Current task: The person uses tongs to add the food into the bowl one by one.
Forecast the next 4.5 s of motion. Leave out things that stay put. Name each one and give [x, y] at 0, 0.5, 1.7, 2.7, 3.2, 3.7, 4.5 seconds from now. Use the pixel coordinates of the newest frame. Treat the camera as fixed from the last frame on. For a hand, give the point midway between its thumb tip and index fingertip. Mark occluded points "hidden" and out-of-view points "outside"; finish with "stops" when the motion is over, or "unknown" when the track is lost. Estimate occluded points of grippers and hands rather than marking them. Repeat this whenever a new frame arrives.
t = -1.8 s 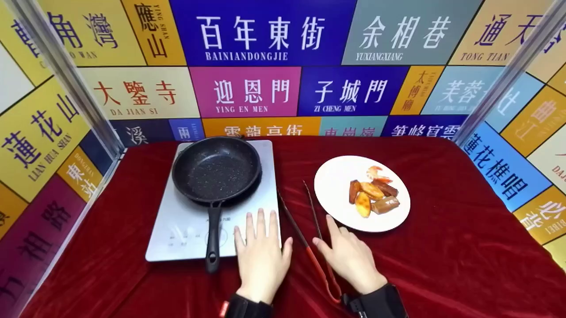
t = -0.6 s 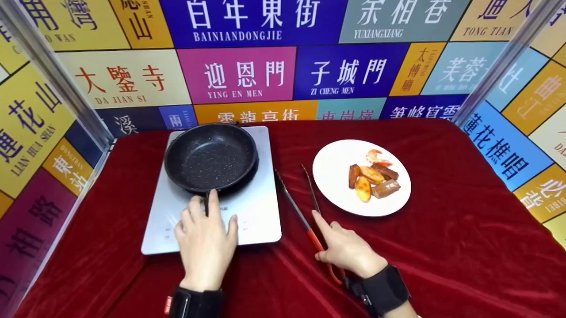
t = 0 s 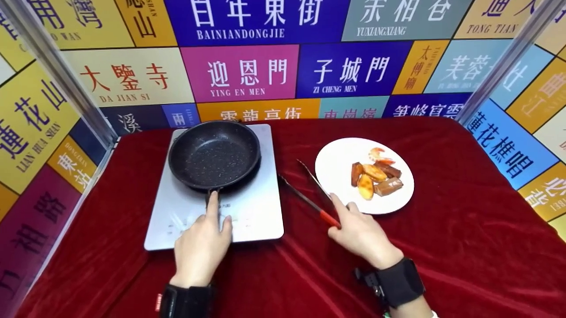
metal tongs with red handles: [325, 208] [330, 208] [373, 194] [384, 199] [378, 205] [368, 211] [378, 225]
brown chicken drumstick: [356, 173] [356, 173] [356, 173] [356, 173] [349, 176] [345, 179] [348, 187]
right hand: [338, 207] [341, 209] [387, 196] [397, 209] [387, 209] [382, 214] [392, 231]

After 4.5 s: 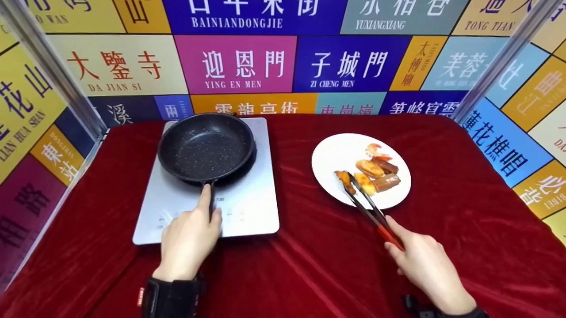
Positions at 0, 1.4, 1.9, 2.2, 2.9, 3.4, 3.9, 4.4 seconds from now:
metal tongs with red handles: [376, 219] [376, 214] [361, 210] [343, 210] [313, 197] [282, 190] [261, 191] [243, 188]
brown chicken drumstick: [345, 181] [339, 178] [324, 171] [306, 168] [270, 153] [238, 146] [214, 152] [195, 158]
right hand: [390, 225] [390, 224] [375, 219] [359, 219] [329, 208] [298, 197] [275, 198] [257, 192]

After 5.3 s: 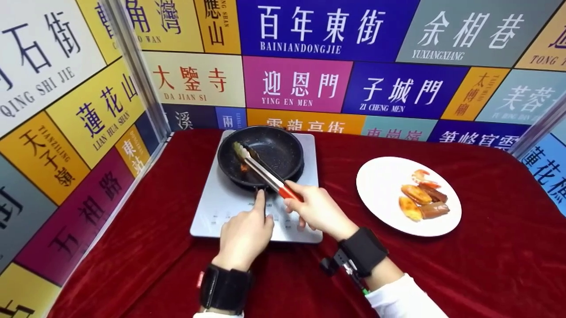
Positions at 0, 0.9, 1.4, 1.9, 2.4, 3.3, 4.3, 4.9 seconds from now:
metal tongs with red handles: [277, 183] [267, 178] [267, 179] [268, 185] [283, 193] [302, 214] [325, 207] [356, 214]
right hand: [289, 187] [279, 180] [279, 179] [280, 184] [293, 196] [313, 214] [340, 213] [369, 221]

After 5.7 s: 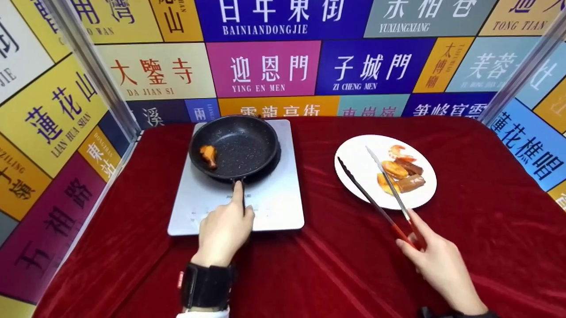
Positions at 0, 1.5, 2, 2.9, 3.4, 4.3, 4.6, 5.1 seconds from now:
metal tongs with red handles: [395, 215] [418, 229] [417, 229] [426, 228] [428, 225] [416, 224] [411, 225] [410, 222]
golden chicken wing: [386, 184] [386, 184] [388, 185] [386, 182] [383, 181] [373, 173] [369, 173] [368, 169]
right hand: [406, 220] [433, 238] [432, 239] [434, 233] [440, 231] [428, 232] [424, 234] [423, 230]

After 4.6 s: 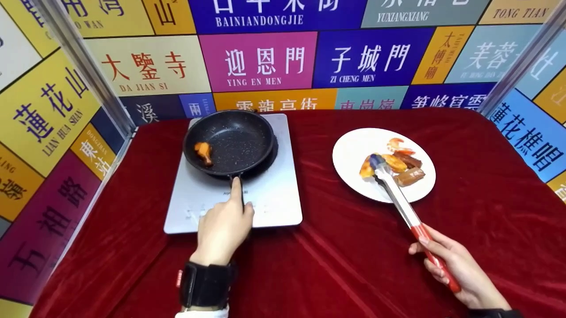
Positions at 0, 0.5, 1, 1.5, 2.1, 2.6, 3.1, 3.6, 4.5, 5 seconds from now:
metal tongs with red handles: [410, 219] [409, 216] [394, 204] [373, 193] [349, 187] [327, 186] [309, 185] [297, 182] [280, 173] [268, 167]
golden chicken wing: [367, 167] [366, 162] [352, 152] [328, 137] [301, 131] [279, 135] [260, 137] [249, 136] [233, 133] [220, 132]
right hand: [423, 228] [422, 224] [409, 214] [385, 204] [361, 197] [341, 193] [322, 191] [311, 188] [293, 175] [279, 169]

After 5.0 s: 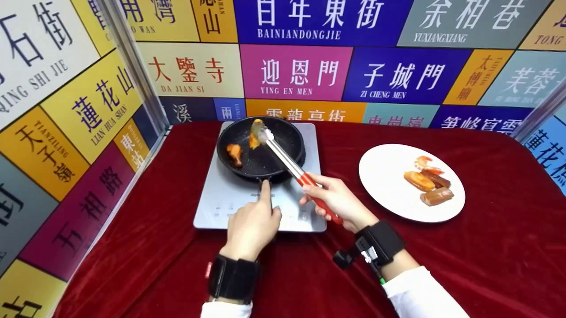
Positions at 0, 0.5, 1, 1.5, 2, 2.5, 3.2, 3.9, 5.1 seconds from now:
metal tongs with red handles: [298, 173] [288, 166] [285, 163] [281, 160] [280, 162] [284, 168] [297, 183] [334, 188] [400, 209]
golden chicken wing: [255, 136] [248, 134] [244, 140] [244, 144] [247, 148] stops
right hand: [309, 176] [299, 169] [295, 164] [292, 162] [289, 163] [296, 170] [311, 192] [347, 203] [410, 223]

